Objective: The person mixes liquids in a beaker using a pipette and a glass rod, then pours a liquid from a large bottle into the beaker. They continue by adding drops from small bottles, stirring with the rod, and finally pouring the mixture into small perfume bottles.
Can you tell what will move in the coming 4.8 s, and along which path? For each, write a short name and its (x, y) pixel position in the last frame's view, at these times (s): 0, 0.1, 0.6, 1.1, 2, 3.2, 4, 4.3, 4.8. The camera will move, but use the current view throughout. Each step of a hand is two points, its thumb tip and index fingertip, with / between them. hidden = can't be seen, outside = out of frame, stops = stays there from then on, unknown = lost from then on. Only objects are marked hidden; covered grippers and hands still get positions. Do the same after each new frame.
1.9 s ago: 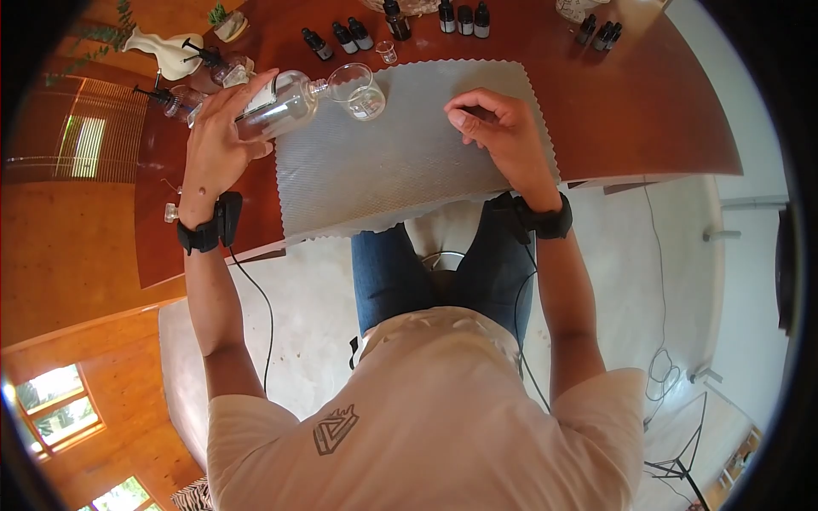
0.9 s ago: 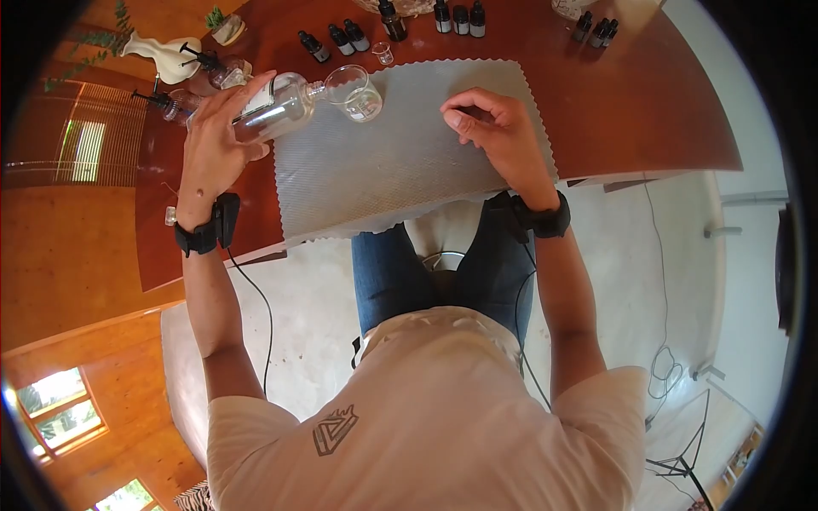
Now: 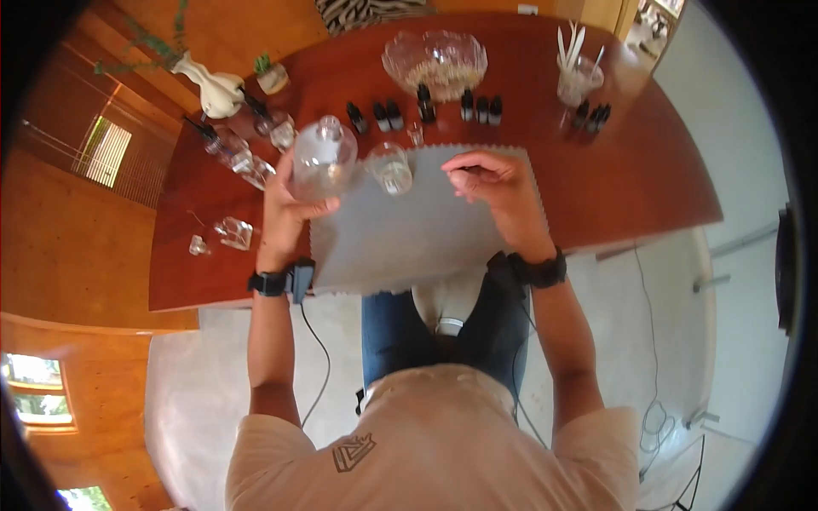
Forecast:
large clear bottle with white label: (322, 158) (318, 158) (319, 162) (317, 184) (324, 184) (318, 65) (335, 76) stops
black screw cap: (470, 170) (419, 128) (281, 129) (247, 169) (252, 166) (309, 22) (320, 48) stops
left hand: (343, 204)/(314, 141) (339, 196)/(315, 135) (315, 209)/(306, 139) (292, 238)/(307, 156) (293, 235)/(313, 162) (338, 186)/(332, 145) (342, 190)/(353, 164) (344, 189)/(356, 166) (344, 183)/(355, 167)
right hand: (455, 176)/(447, 169) (411, 139)/(402, 123) (284, 144)/(277, 132) (259, 170)/(243, 164) (244, 180)/(268, 153) (304, 32)/(309, 24) (443, 123)/(428, 125) (623, 57)/(611, 50) (626, 40)/(619, 34)

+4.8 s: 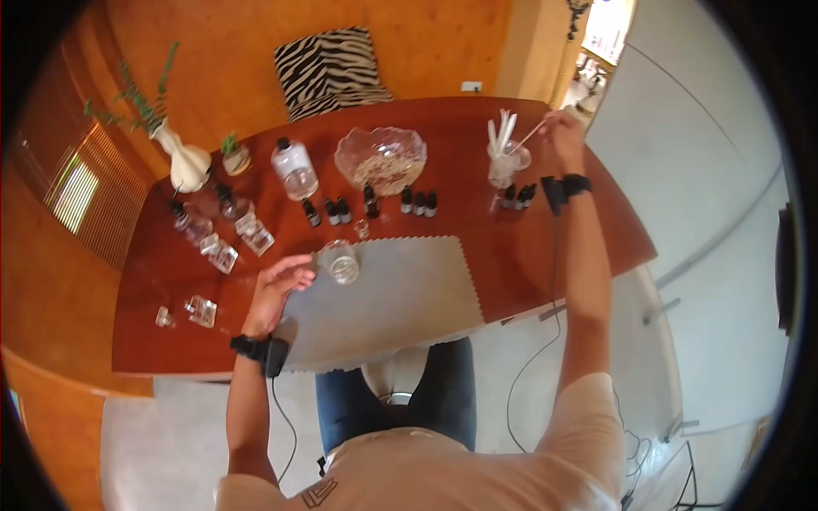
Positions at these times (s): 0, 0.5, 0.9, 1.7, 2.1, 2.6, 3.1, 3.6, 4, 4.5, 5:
thin glass stirring rod: (527, 138) (341, 237) (331, 252) (346, 232) (346, 232) (346, 232) (346, 232) (331, 251) (331, 256) (333, 251) (337, 246)
left hand: (300, 274)/(309, 259) (301, 277)/(308, 257) (321, 282)/(318, 236) (337, 280)/(339, 245) (336, 280)/(339, 246) (333, 279)/(336, 247) (338, 287)/(338, 244) stops
right hand: (550, 120)/(544, 115) (341, 219)/(343, 219) (326, 246)/(332, 246) (450, 187)/(453, 184) (465, 168)/(467, 168) (500, 135)/(503, 140) (375, 228)/(373, 220) (324, 232)/(327, 240) (334, 236)/(337, 243) stops

